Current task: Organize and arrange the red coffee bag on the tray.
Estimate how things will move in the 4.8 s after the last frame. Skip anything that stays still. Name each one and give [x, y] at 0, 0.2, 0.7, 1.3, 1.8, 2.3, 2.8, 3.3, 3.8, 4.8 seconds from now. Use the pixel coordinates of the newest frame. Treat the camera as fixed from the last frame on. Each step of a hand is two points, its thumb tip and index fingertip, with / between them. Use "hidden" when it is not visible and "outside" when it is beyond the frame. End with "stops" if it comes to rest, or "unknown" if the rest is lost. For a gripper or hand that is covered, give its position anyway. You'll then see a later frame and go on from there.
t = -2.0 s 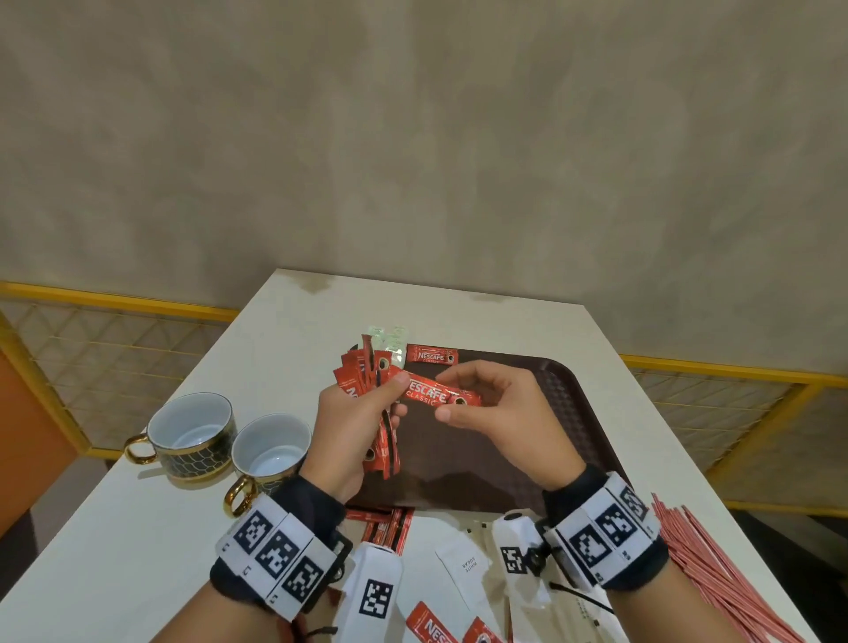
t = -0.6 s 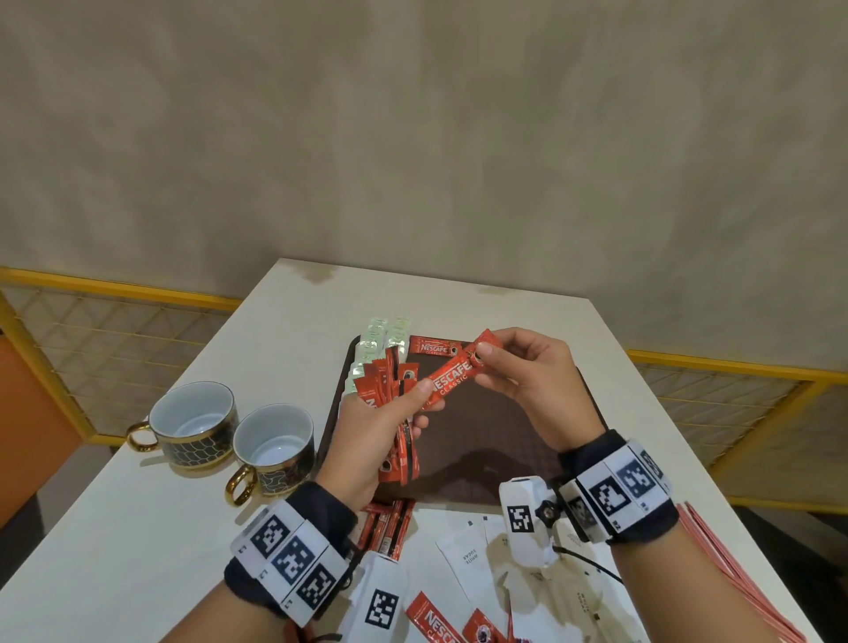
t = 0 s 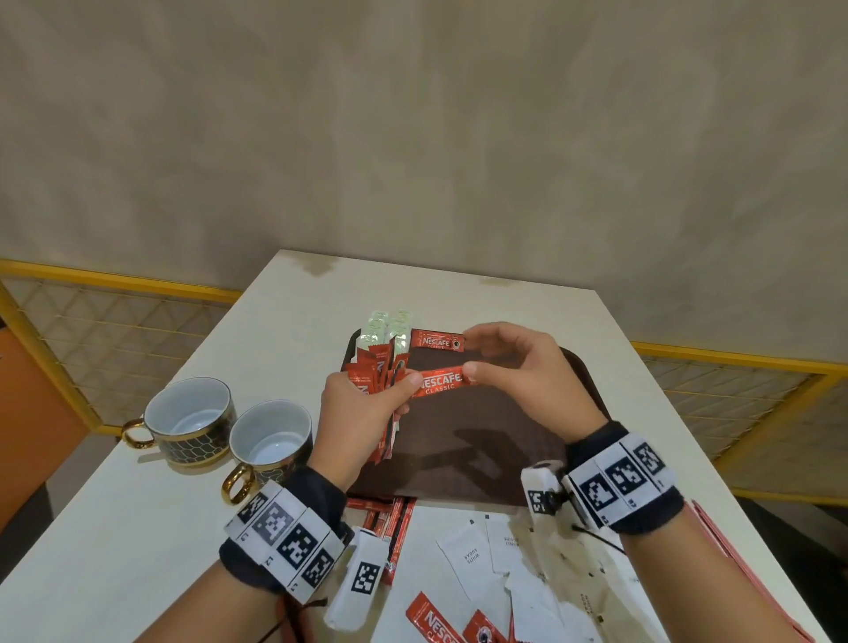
bunch of red Nescafe sachets: [379, 392] [386, 387] [361, 389] [357, 384] [377, 392] [388, 416] [383, 438] [389, 436] [373, 391] [381, 450]
red Nescafe sachet: [439, 381] [438, 381] [430, 342] [429, 346] [431, 346] stops
red Nescafe sachet: hidden hidden hidden hidden [396, 382] [453, 387] [470, 384] [486, 413] [505, 451] [466, 395]
red Nescafe sachet: hidden hidden hidden hidden hidden hidden [445, 364] [420, 374] [404, 379] [448, 386]
left hand: [414, 368]/[410, 370] [421, 369]/[417, 367] [397, 378]/[391, 366] [389, 366]/[385, 357] [392, 363]/[413, 356] [421, 387]/[442, 380] [438, 408]/[451, 413] [420, 354]/[447, 380] [421, 373]/[422, 377] [424, 391]/[442, 425]
right hand: [466, 363]/[463, 340] [439, 383]/[433, 375] [441, 346]/[439, 337] [442, 347]/[437, 337] [412, 330]/[413, 336] [468, 341]/[471, 346] [476, 337]/[477, 337] [453, 408]/[444, 410] [503, 391]/[506, 391] [483, 391]/[484, 377]

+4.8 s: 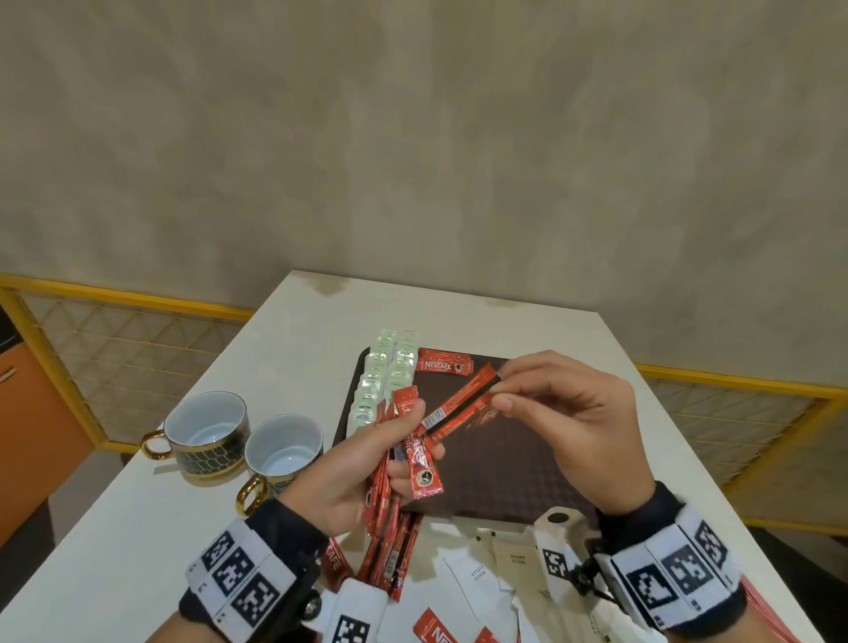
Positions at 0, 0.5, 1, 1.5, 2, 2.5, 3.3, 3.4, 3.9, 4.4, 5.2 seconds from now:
bunch of red Nescafe sachets: [392, 461] [390, 435] [393, 427] [402, 430] [385, 417] [388, 389] [375, 397] [375, 397] [364, 394] [365, 407] [356, 426]
red Nescafe sachet: [474, 408] [538, 417] [472, 422] [473, 420] [458, 416] [441, 421] [437, 414] [434, 413] [442, 370] [433, 365] [442, 371]
red Nescafe sachet: [457, 400] [467, 409] [467, 405] [466, 405] [457, 407] [443, 417] [438, 410] [435, 408] [441, 367] [432, 364] [440, 362]
left hand: [434, 404]/[451, 439] [430, 419]/[424, 421] [436, 424]/[425, 419] [459, 413]/[448, 436] [427, 397]/[418, 398] [428, 387]/[424, 395] [408, 394]/[406, 387] [406, 393]/[405, 391] [396, 390]/[394, 377] [398, 400]/[398, 391] [389, 386]/[391, 388]
right hand: [491, 405]/[492, 391] [571, 372]/[567, 371] [505, 403]/[502, 402] [498, 406]/[499, 409] [488, 418]/[480, 396] [455, 440]/[449, 426] [464, 425]/[461, 418] [462, 416]/[465, 400] [456, 380]/[444, 368] [444, 363]/[438, 358] [447, 347]/[445, 338]

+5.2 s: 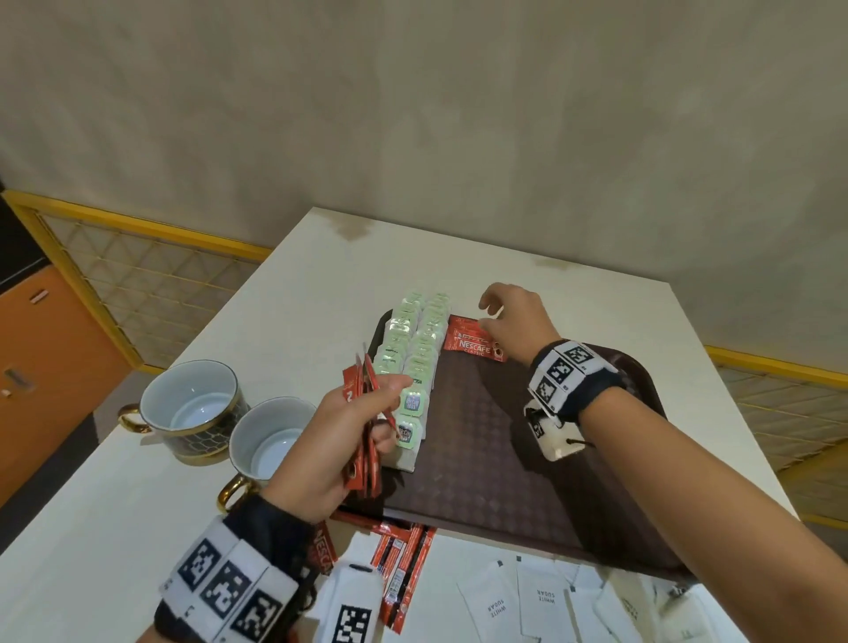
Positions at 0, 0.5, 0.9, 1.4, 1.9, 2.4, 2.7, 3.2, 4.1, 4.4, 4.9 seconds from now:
bunch of red Nescafe sachets: [363, 427] [400, 462] [404, 450] [406, 463] [403, 436] [392, 434] [371, 435] [396, 449] [381, 445] [390, 438] [425, 435]
red Nescafe sachet: hidden [452, 433] [484, 428] [539, 398] [490, 498] [474, 501] [521, 486] [487, 489] [471, 447] [485, 439] [498, 437]
red Nescafe sachet: hidden hidden hidden hidden hidden [430, 438] [475, 440] [445, 435] [449, 420] [474, 409] [493, 426]
left hand: [406, 383]/[410, 379] [459, 427]/[485, 426] [471, 436]/[490, 440] [463, 416]/[488, 411] [433, 407]/[457, 378] [426, 390]/[447, 375] [422, 388]/[432, 391] [458, 423]/[447, 426] [436, 405]/[436, 402] [452, 425]/[442, 379] [477, 442]/[472, 440]
right hand: [484, 321]/[482, 310] [443, 376]/[446, 384] [505, 362]/[502, 380] [530, 377]/[513, 376] [478, 457]/[456, 459] [466, 463]/[446, 456] [505, 446]/[488, 444] [485, 441]/[462, 448] [485, 441]/[487, 420] [504, 397]/[507, 391] [503, 377]/[502, 369]

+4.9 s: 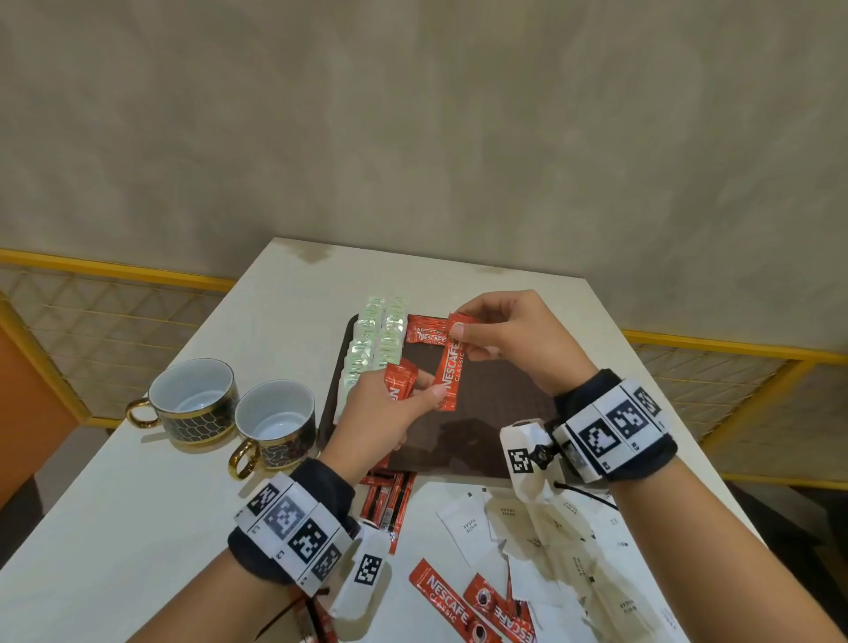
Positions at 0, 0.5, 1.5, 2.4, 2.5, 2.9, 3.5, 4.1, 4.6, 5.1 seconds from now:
bunch of red Nescafe sachets: [399, 382] [397, 376] [388, 361] [364, 367] [365, 366] [355, 387] [381, 379] [403, 379] [377, 398] [377, 395]
red Nescafe sachet: [452, 362] [450, 358] [434, 360] [422, 336] [422, 336] [436, 349] stops
red Nescafe sachet: [448, 361] [446, 363] [433, 360] [422, 336] [422, 336] [433, 339] hidden hidden hidden hidden
red Nescafe sachet: hidden hidden hidden hidden hidden hidden [410, 367] [416, 385] [436, 381] [437, 396]
left hand: [439, 380]/[435, 382] [435, 372]/[434, 375] [418, 364]/[415, 359] [396, 366]/[393, 357] [398, 364]/[393, 355] [385, 350]/[388, 360] [397, 347]/[411, 335] [399, 331]/[439, 333] [388, 343]/[416, 348] [375, 356]/[407, 354]
right hand: [452, 327]/[451, 324] [462, 334]/[459, 324] [431, 369]/[422, 349] [436, 341]/[432, 330] [436, 341]/[431, 329] [450, 318]/[444, 311] [411, 392]/[417, 387] [414, 374]/[419, 417] [433, 389]/[429, 395] [449, 404]/[452, 406]

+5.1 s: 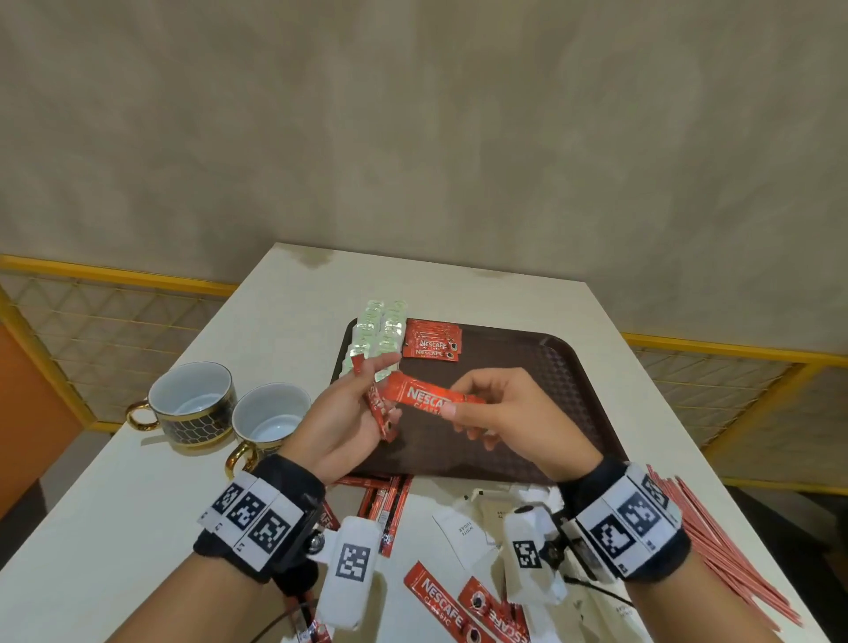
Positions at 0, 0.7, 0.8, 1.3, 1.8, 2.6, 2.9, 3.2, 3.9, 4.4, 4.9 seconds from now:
bunch of red Nescafe sachets: [372, 398] [422, 425] [427, 444] [428, 417] [426, 415] [427, 414] [425, 417] [420, 420] [437, 408] [427, 354] [423, 352]
red Nescafe sachet: [431, 398] [444, 387] [434, 396] [437, 441] [431, 418] [431, 418] [427, 421] [424, 425] [438, 413] [429, 359] [425, 359]
left hand: [371, 359]/[402, 357] [419, 417]/[431, 400] [435, 433]/[446, 412] [434, 382]/[467, 416] [443, 422]/[459, 414] [445, 393]/[464, 410] [434, 394]/[463, 409] [434, 390]/[458, 408] [430, 421]/[440, 432] [412, 395]/[403, 370] [397, 392]/[393, 369]
right hand: [442, 406]/[445, 408] [452, 393]/[456, 389] [443, 398]/[445, 394] [444, 442]/[448, 430] [450, 389]/[452, 378] [448, 371]/[438, 353] [448, 378]/[439, 371] [444, 389]/[439, 386] [441, 413]/[437, 399] [439, 365]/[439, 351] [436, 364]/[438, 351]

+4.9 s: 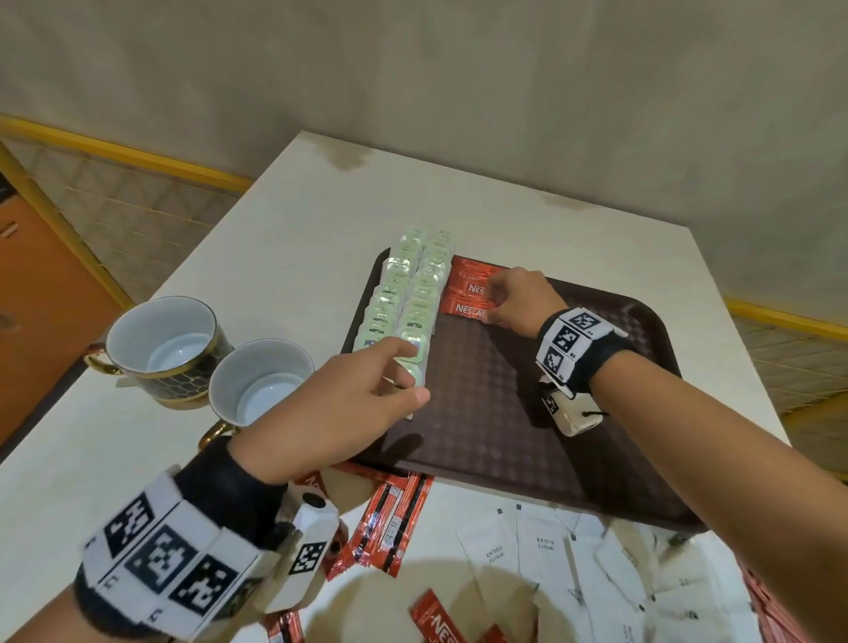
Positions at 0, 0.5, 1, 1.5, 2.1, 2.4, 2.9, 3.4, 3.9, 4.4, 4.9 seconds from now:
red sachet with black stripe: [388, 525] [388, 525] [388, 525] [388, 525] [388, 525] [388, 525] [389, 534] [337, 599] [333, 615] stops
red sachet with black stripe: [407, 525] [407, 525] [407, 525] [407, 525] [407, 525] [407, 525] [407, 525] [397, 581] [388, 540] [444, 511] outside
left hand: [431, 381]/[428, 341] [428, 377]/[430, 347] [421, 379]/[430, 352] [428, 384]/[436, 360] [430, 395]/[438, 366] [425, 395]/[435, 371] [375, 534]/[408, 505] [331, 537]/[353, 499] [304, 546]/[321, 486] [333, 526]/[353, 466] [357, 547]/[335, 482]
right hand: [482, 321]/[488, 304] [480, 318]/[489, 300] [475, 321]/[487, 294] [479, 320]/[498, 282] [479, 317]/[512, 282] [481, 314]/[518, 281] [433, 532]/[402, 507] [381, 539]/[345, 514] [400, 544]/[394, 518] [436, 537]/[437, 543] outside

